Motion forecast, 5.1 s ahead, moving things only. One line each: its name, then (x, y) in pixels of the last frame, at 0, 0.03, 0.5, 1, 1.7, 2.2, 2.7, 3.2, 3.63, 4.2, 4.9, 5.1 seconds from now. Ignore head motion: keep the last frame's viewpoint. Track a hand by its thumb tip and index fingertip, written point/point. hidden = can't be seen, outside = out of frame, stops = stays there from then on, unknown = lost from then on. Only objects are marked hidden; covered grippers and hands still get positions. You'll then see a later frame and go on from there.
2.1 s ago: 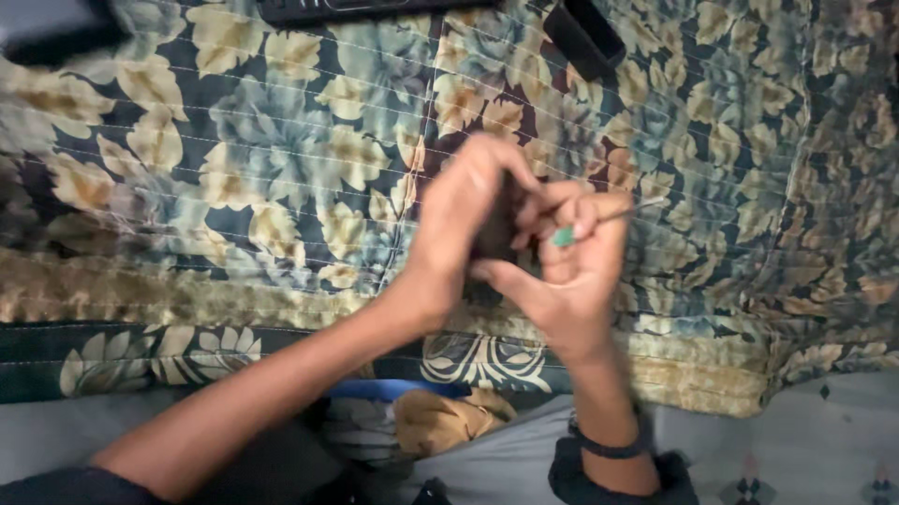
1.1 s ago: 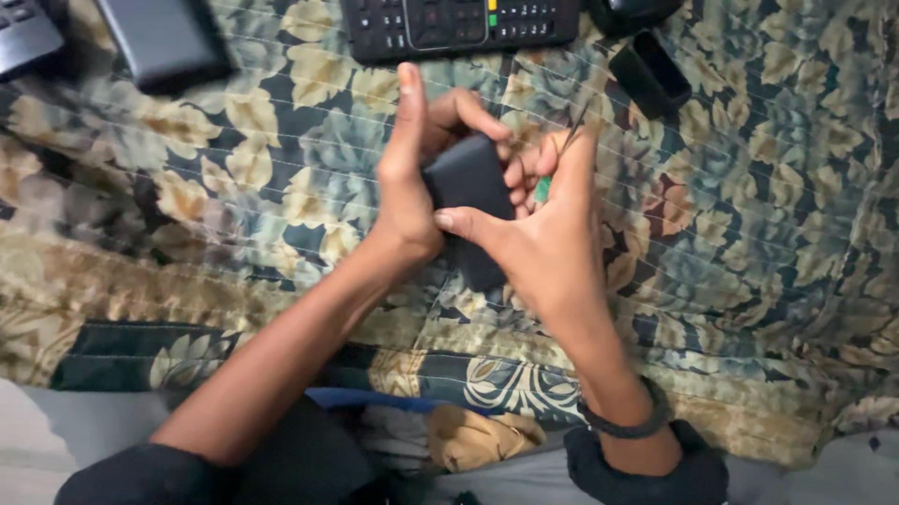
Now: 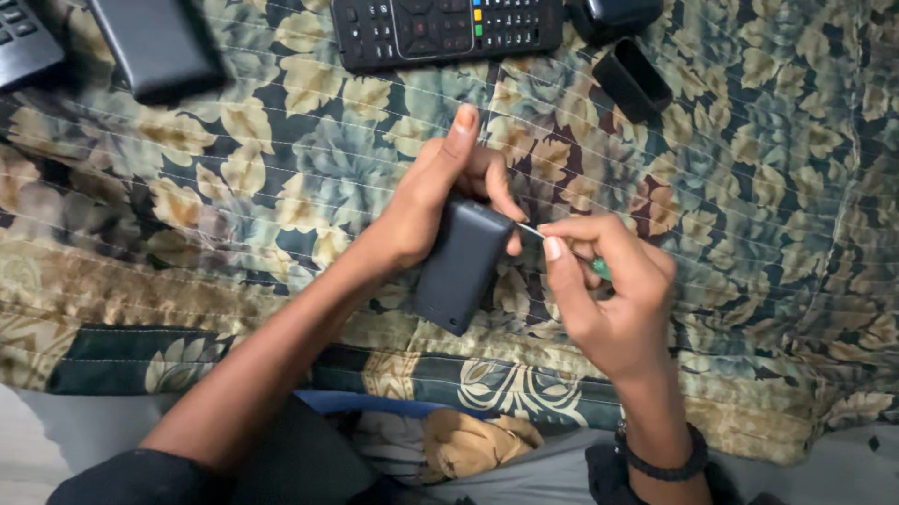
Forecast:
black mobile phone: (462, 265) (460, 266) (462, 276) (460, 281) (456, 278) (451, 282) (443, 282) (442, 281) (450, 273) (447, 274) stops
dark phone back cover: (462, 265) (460, 266) (462, 276) (460, 281) (456, 278) (451, 282) (443, 282) (442, 281) (450, 273) (447, 274) stops
small green-handled screwdriver: (566, 248) (567, 249) (561, 259) (569, 265) (568, 265) (562, 269) (557, 269) (551, 272) (549, 269) (552, 266) (553, 280) (554, 284)
left hand: (457, 111)/(506, 217) (456, 112)/(505, 216) (495, 155)/(517, 237) (519, 171)/(514, 248) (522, 172)/(515, 247) (525, 188)/(508, 250) (533, 193)/(500, 257) (531, 189)/(503, 270) (467, 112)/(492, 236) (470, 115)/(496, 236) (508, 159)/(501, 259) (513, 164)/(501, 262)
right hand: (556, 240)/(552, 232) (556, 239)/(553, 232) (549, 249)/(544, 243) (560, 269)/(560, 254) (563, 275)/(557, 253) (555, 277)/(553, 260) (538, 280)/(539, 264) (537, 285)/(537, 269) (527, 270)/(533, 263) (536, 261)/(543, 254) (541, 287)/(551, 276) (544, 293)/(551, 276)

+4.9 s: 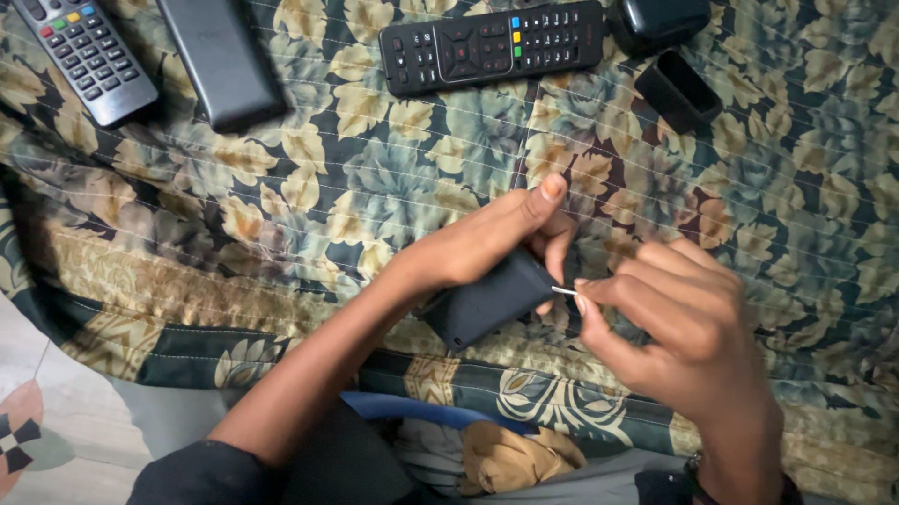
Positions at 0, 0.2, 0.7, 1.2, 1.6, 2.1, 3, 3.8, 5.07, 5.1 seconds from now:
black mobile phone: (490, 297) (490, 298) (485, 298) (489, 299) (506, 294) (517, 295) (505, 334) (536, 274) (604, 164) (604, 165)
dark phone back cover: (490, 297) (490, 298) (485, 298) (487, 300) (506, 294) (517, 295) (505, 334) (536, 274) (604, 164) (604, 165)
small green-handled screwdriver: (598, 299) (601, 302) (593, 305) (581, 306) (598, 283) (606, 285) (594, 319) (683, 241) (649, 264) (650, 266)
left hand: (544, 178)/(546, 277) (549, 183)/(547, 280) (555, 195)/(539, 279) (520, 162)/(520, 277) (517, 169)/(546, 266) (542, 222)/(567, 287) (598, 276)/(533, 299) (461, 149)/(557, 228) (580, 231)/(572, 141) (578, 231)/(571, 141)
right hand: (586, 306)/(595, 294) (590, 312)/(597, 295) (576, 310)/(595, 303) (557, 307)/(565, 301) (588, 284)/(595, 271) (593, 289)/(594, 272) (583, 323)/(600, 318) (673, 225)/(660, 219) (634, 251)/(629, 250) (636, 253)/(629, 252)

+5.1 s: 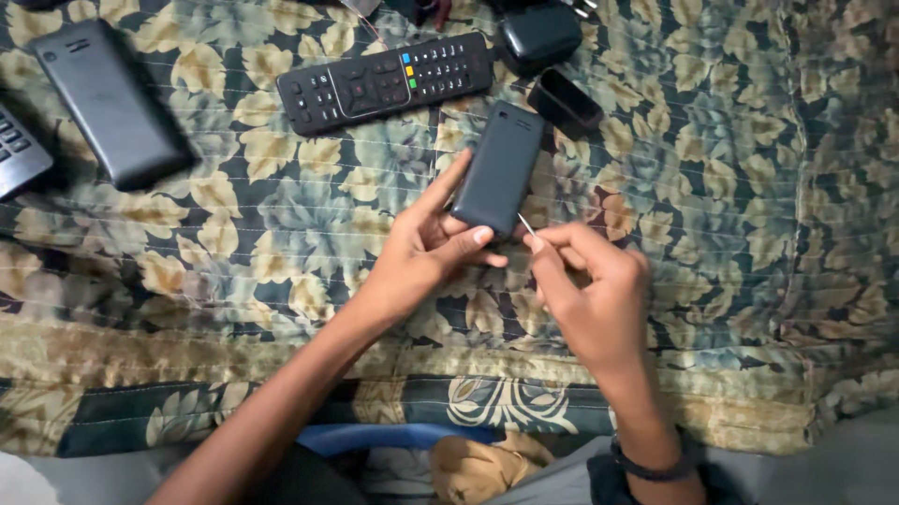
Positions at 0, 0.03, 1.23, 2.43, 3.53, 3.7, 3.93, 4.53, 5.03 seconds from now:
black mobile phone: (499, 168) (498, 169) (532, 217) (458, 195) (453, 207) (449, 196) (447, 209) (446, 209) (447, 225)
dark phone back cover: (499, 168) (498, 169) (532, 217) (458, 192) (456, 204) (453, 194) (451, 206) (449, 206) (450, 222)
small green-handled screwdriver: (549, 255) (551, 257) (522, 323) (577, 281) (557, 291) (548, 291) (552, 293) (538, 297) (599, 245)
left hand: (485, 234)/(468, 150) (484, 234)/(468, 150) (488, 205)/(518, 207) (456, 212)/(475, 197) (475, 237)/(488, 206) (475, 231)/(487, 213) (481, 234)/(487, 224) (466, 222)/(487, 216) (460, 240)/(486, 227)
right hand: (534, 246)/(531, 245) (537, 247)/(532, 247) (505, 331)/(506, 320) (560, 267)/(569, 261) (537, 280)/(543, 279) (528, 285)/(535, 290) (527, 285)/(532, 297) (518, 275)/(521, 283) (584, 235)/(581, 257)

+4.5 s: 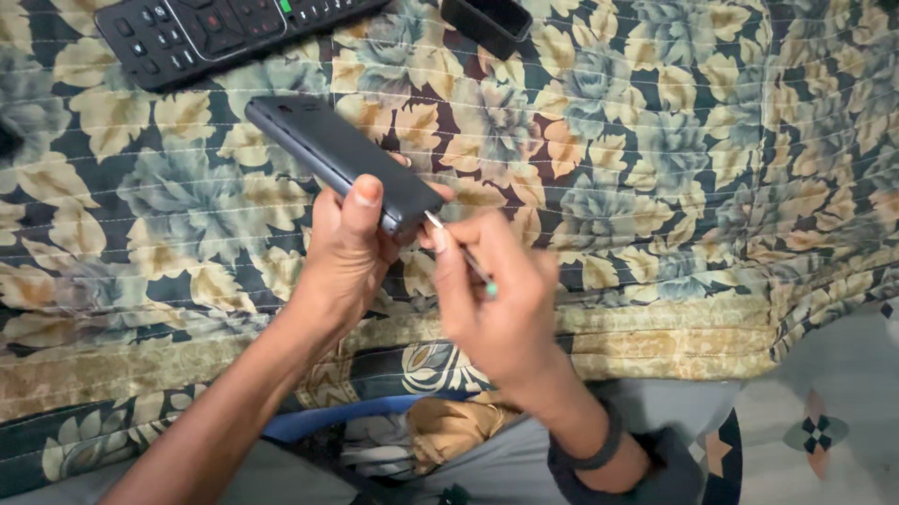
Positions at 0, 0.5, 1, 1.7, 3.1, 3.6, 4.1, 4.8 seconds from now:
black mobile phone: (346, 164) (349, 184) (339, 175) (360, 183) (371, 166) (360, 162) (342, 152) (330, 153)
dark phone back cover: (348, 160) (352, 180) (341, 170) (363, 176) (378, 162) (367, 159) (345, 149) (334, 146)
small green-handled screwdriver: (466, 258) (531, 188) (458, 258) (495, 251) (480, 274) (475, 264) (429, 255) (461, 264)
left hand: (364, 180)/(404, 165) (359, 203)/(405, 179) (337, 218)/(394, 161) (438, 209)/(417, 202) (402, 193)/(422, 204) (365, 187)/(416, 204) (317, 173)/(404, 179) (383, 182)/(400, 156)
right hand: (440, 235)/(445, 244) (513, 178)/(513, 204) (436, 245)/(440, 248) (454, 227)/(469, 229) (441, 257)/(458, 265) (433, 241)/(445, 247) (409, 227)/(420, 234) (438, 250)/(441, 252)

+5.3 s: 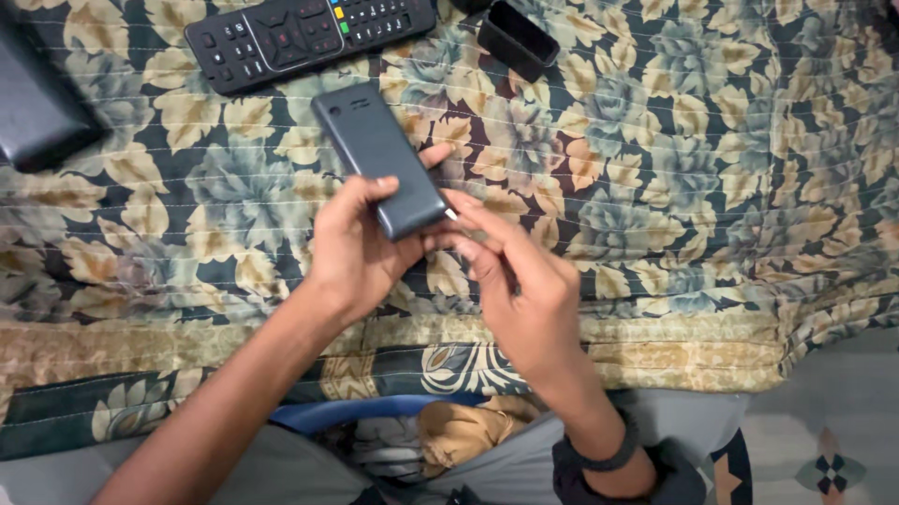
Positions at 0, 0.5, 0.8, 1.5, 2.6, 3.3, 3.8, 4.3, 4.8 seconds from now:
black mobile phone: (379, 159) (367, 157) (365, 157) (369, 161) (360, 170) (385, 164) (385, 171) (388, 183) (381, 190)
dark phone back cover: (381, 157) (369, 156) (367, 155) (370, 159) (362, 169) (386, 163) (391, 165) (394, 177) (385, 181)
small green-handled screwdriver: (485, 244) (447, 255) (447, 260) (442, 264) (438, 267) (467, 260) (504, 251) (510, 256) (511, 266)
left hand: (392, 171)/(446, 151) (337, 132)/(413, 166) (335, 134)/(415, 166) (336, 142)/(419, 168) (352, 158)/(420, 178) (330, 144)/(421, 169) (385, 171)/(451, 171) (396, 179)/(449, 163) (409, 191)/(436, 176)
right hand: (469, 240)/(468, 209) (433, 239)/(447, 253) (431, 246)/(447, 259) (425, 253)/(444, 266) (425, 256)/(444, 270) (449, 251)/(463, 259) (478, 240)/(478, 243) (485, 243)/(493, 250) (484, 254)/(496, 258)

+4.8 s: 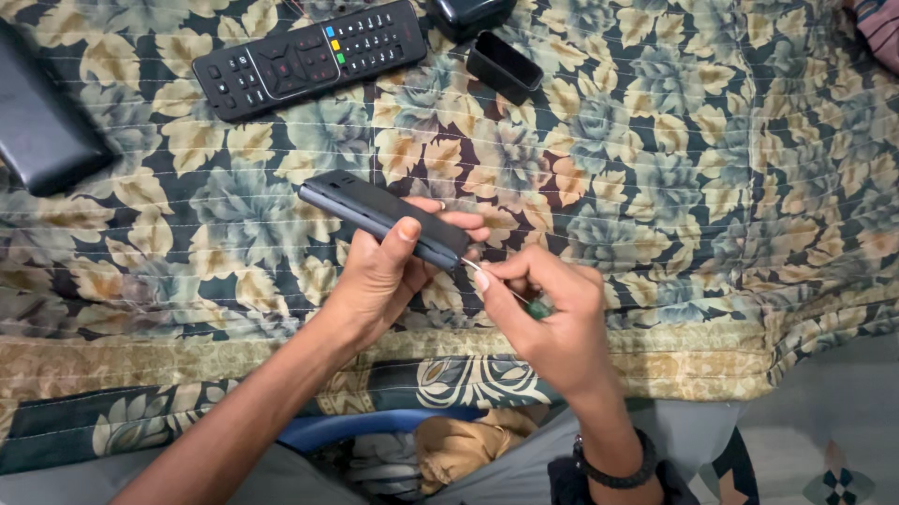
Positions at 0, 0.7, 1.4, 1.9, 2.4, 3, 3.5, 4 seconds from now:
dark phone back cover: (389, 210) (387, 204) (420, 170) (413, 149) (416, 162) (424, 168) (413, 157) (424, 163)
small green-handled screwdriver: (507, 289) (505, 281) (479, 250) (556, 240) (522, 238) (534, 251) (513, 234) (514, 225)
left hand: (411, 220)/(436, 206) (412, 213)/(437, 196) (402, 203)/(441, 200) (410, 241)/(439, 191) (409, 262)/(431, 200) (418, 258)/(446, 211) stops
right hand: (481, 278)/(492, 281) (476, 270)/(494, 277) (465, 237)/(472, 252) (544, 216)/(542, 222) (504, 223)/(508, 224) (553, 229)/(521, 245) (504, 204)/(508, 210) (497, 190)/(491, 212)

